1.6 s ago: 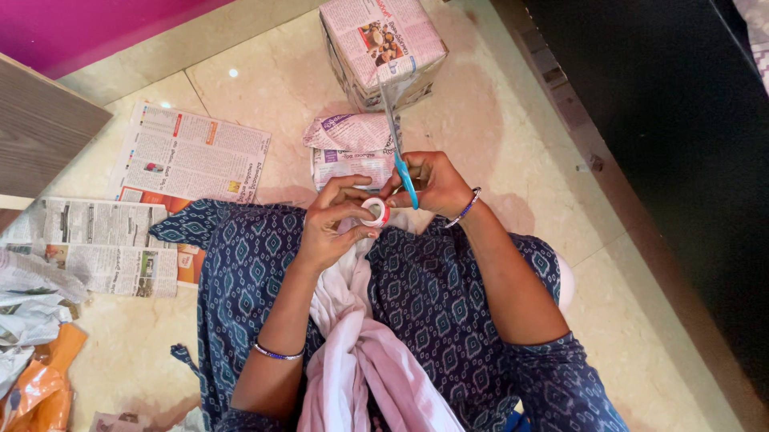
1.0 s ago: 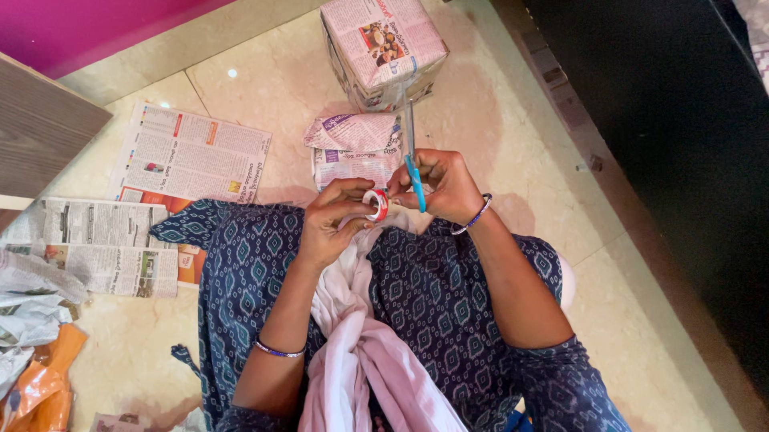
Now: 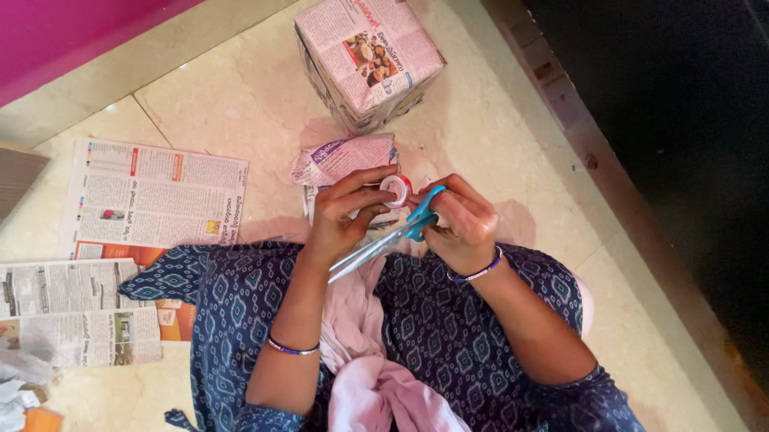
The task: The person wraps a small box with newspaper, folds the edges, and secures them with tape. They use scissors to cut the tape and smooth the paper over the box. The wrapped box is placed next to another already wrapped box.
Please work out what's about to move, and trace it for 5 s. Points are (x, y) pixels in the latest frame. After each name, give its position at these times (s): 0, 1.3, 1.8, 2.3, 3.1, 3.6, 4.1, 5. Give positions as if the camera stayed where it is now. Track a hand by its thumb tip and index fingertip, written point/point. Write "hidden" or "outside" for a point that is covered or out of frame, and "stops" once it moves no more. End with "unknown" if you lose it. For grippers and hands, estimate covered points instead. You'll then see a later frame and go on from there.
blue-handled scissors: (401, 232) (449, 243) (452, 230) (450, 222) (460, 189) (519, 191) (675, 271) (668, 331)
small red and white tape roll: (395, 191) (395, 210) (389, 208) (393, 207) (401, 198) (429, 200) (557, 282) (557, 296)
left hand: (381, 207)/(394, 194) (415, 232)/(396, 190) (408, 215)/(393, 187) (406, 218)/(389, 187) (388, 191)/(389, 178) (412, 205)/(417, 187) (544, 303)/(551, 289) (536, 298)/(528, 295)
right hand: (419, 207)/(419, 197) (404, 224)/(428, 216) (400, 217)/(427, 214) (402, 219)/(425, 211) (405, 215)/(431, 196) (435, 211)/(467, 193) (568, 284)/(581, 254) (598, 325)/(590, 291)

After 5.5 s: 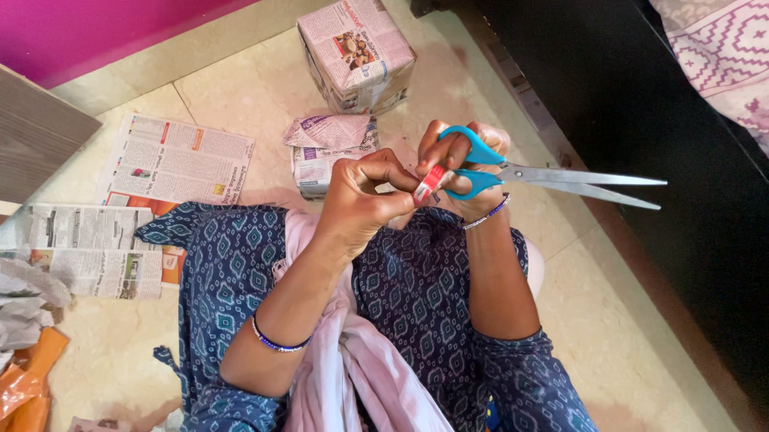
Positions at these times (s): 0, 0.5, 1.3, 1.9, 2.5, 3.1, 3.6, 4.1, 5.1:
blue-handled scissors: (512, 173) (494, 183) (503, 173) (505, 189) (485, 192) (485, 195) (491, 185) (491, 187) (479, 182)
small red and white tape roll: (429, 184) (424, 177) (428, 177) (427, 180) (416, 182) (415, 191) (418, 192) (419, 189) (410, 172)
left hand: (417, 203)/(421, 191) (416, 187)/(411, 193) (416, 198)/(421, 186) (413, 190)/(412, 174) (410, 203)/(408, 190) (411, 208)/(402, 203) (407, 207)/(405, 200) (412, 202)/(410, 198) (386, 181)/(392, 182)
right hand: (437, 181)/(453, 168) (425, 178)/(441, 170) (434, 177)/(451, 166) (427, 181)/(455, 171) (417, 183)/(438, 173) (421, 192)/(435, 179) (428, 196)/(441, 179) (430, 195)/(442, 177) (409, 174)/(435, 168)

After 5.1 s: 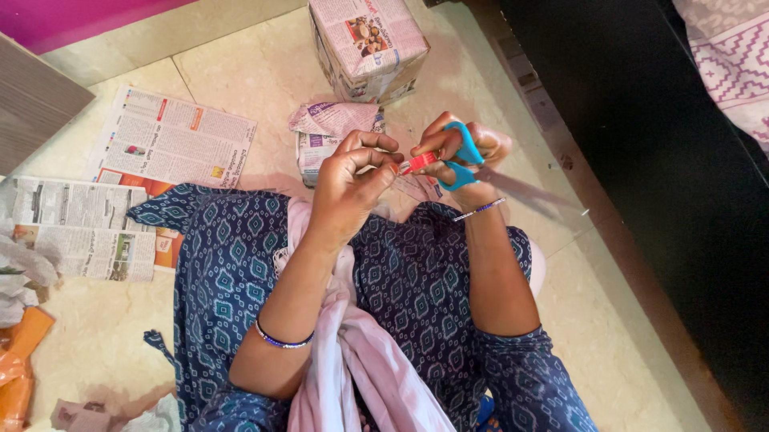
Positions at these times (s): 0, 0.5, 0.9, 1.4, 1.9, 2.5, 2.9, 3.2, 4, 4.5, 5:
blue-handled scissors: (489, 175) (382, 144) (340, 162) (326, 177) (321, 169) (340, 178) (415, 171) (411, 174) (390, 165) stops
small red and white tape roll: (419, 162) (326, 161) (312, 163) (301, 175) (288, 154) (313, 162) (399, 163) (396, 170) (393, 155) stops
small newspaper-wrapped box with purple stripe: (336, 137) (336, 137) (336, 137) (336, 137) (336, 137) (336, 137) (336, 137) (336, 137) (314, 142) (317, 146) (319, 146)
left hand: (394, 169)/(399, 172) (325, 160)/(325, 163) (311, 156)/(311, 157) (288, 156)/(299, 151) (301, 160)/(289, 138) (324, 169)/(312, 146) (273, 144)/(279, 136) (268, 144)/(272, 116) (270, 149)/(275, 140) (271, 136)/(278, 141) (283, 141)/(283, 144)
right hand: (418, 163)/(445, 159) (397, 172)/(413, 145) (362, 192)/(377, 172) (349, 204)/(370, 188) (362, 210)/(361, 180) (350, 207)/(352, 167) (415, 194)/(422, 177) (407, 193)/(417, 178) (311, 183)/(301, 153) stops

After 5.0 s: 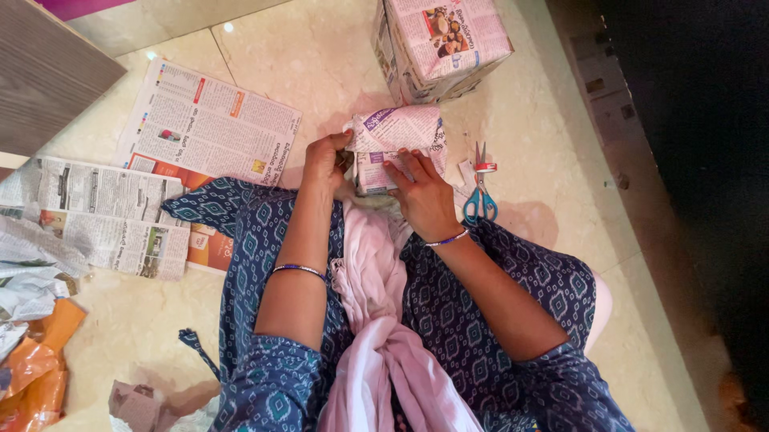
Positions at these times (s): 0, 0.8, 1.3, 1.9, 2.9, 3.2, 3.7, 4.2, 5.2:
small newspaper-wrapped box with purple stripe: (396, 146) (395, 148) (397, 145) (401, 148) (415, 151) (416, 152) (416, 154) (438, 159) (419, 192)
left hand: (349, 131)/(348, 134) (341, 134)/(344, 138) (347, 138)/(340, 132) (368, 137)/(353, 141) (347, 174)/(356, 165) (385, 155)/(368, 133) (379, 155)/(367, 136) (425, 222)/(400, 194) (407, 135)/(396, 144)
right hand: (394, 195)/(386, 164) (394, 193)/(386, 164) (398, 190)/(388, 162) (452, 147)/(459, 131) (455, 160)/(465, 173) (451, 166)/(463, 174) (455, 163)/(456, 165) (483, 143)/(492, 136) (449, 147)/(448, 156)

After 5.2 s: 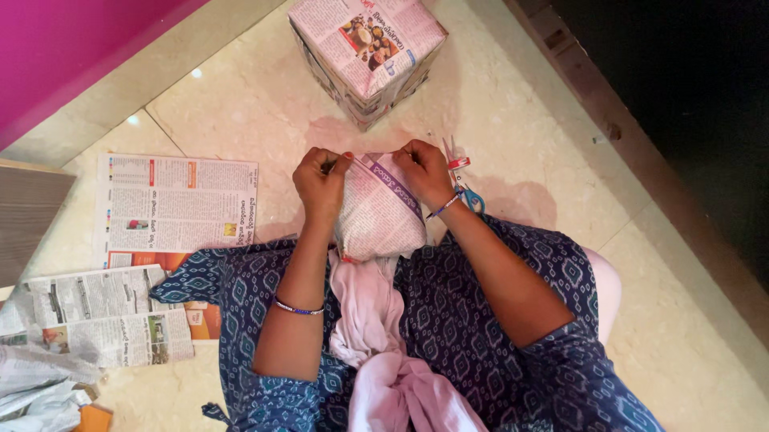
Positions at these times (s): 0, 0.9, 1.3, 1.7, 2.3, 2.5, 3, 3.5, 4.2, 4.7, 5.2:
blue-handled scissors: (459, 180) (459, 180) (459, 180) (459, 180) (459, 180) (457, 176) (453, 168) (412, 175) (370, 191) (412, 166) (382, 178)
small red and white tape roll: (459, 163) (459, 163) (459, 163) (459, 163) (459, 163) (454, 162) (445, 158) (395, 168) (363, 187) (362, 188) (367, 193)
small newspaper-wrapped box with purple stripe: (380, 206) (382, 217) (384, 225) (385, 224) (383, 219) (389, 218) (389, 220) (386, 222) (379, 231) (382, 224) (383, 225)
left hand: (349, 156)/(341, 167) (350, 171)/(342, 177) (352, 182)/(363, 182) (372, 211)/(369, 184) (382, 221)/(369, 171) (385, 222)/(368, 175) (388, 220)/(367, 176) (373, 201)/(366, 179) (366, 194)/(360, 181) (369, 197)/(360, 187) (372, 205)/(363, 186)
right hand: (398, 154)/(399, 162) (394, 163)/(398, 167) (397, 169)/(396, 158) (404, 155)/(402, 155) (382, 192)/(378, 167) (430, 156)/(431, 149) (454, 167)/(466, 163) (418, 182)/(420, 165) (389, 202)/(380, 183) (416, 169)/(412, 145) (372, 193)/(379, 180)

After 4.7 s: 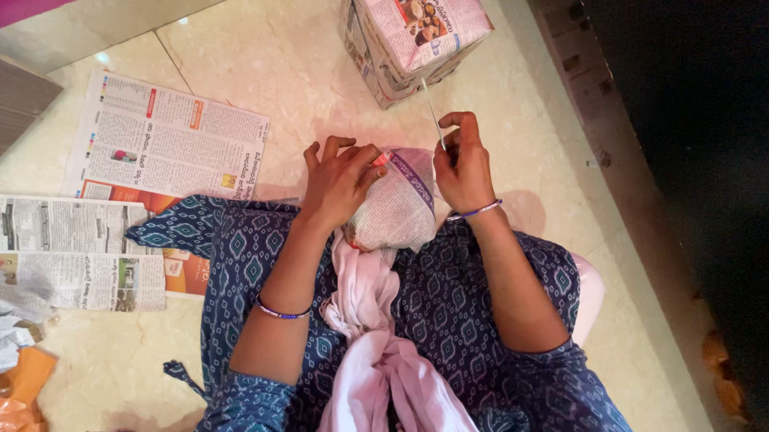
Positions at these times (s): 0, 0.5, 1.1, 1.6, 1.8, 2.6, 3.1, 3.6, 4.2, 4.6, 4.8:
blue-handled scissors: (443, 146) (409, 153) (394, 165) (446, 153) (435, 161) (409, 138) (421, 135) (429, 133) (409, 128) (399, 141) (399, 144)
small red and white tape roll: (381, 160) (384, 166) (385, 163) (413, 161) (405, 185) (384, 171) (385, 162) (381, 158) (395, 159) stops
right hand: (439, 151)/(440, 126) (387, 167)/(397, 154) (392, 176)/(392, 168) (433, 171)/(436, 158) (429, 184)/(428, 176) (396, 152)/(400, 150) (403, 146)/(403, 142) (410, 140)/(407, 139) (398, 146)/(397, 146) (393, 158)/(388, 158) (391, 161)/(392, 156)

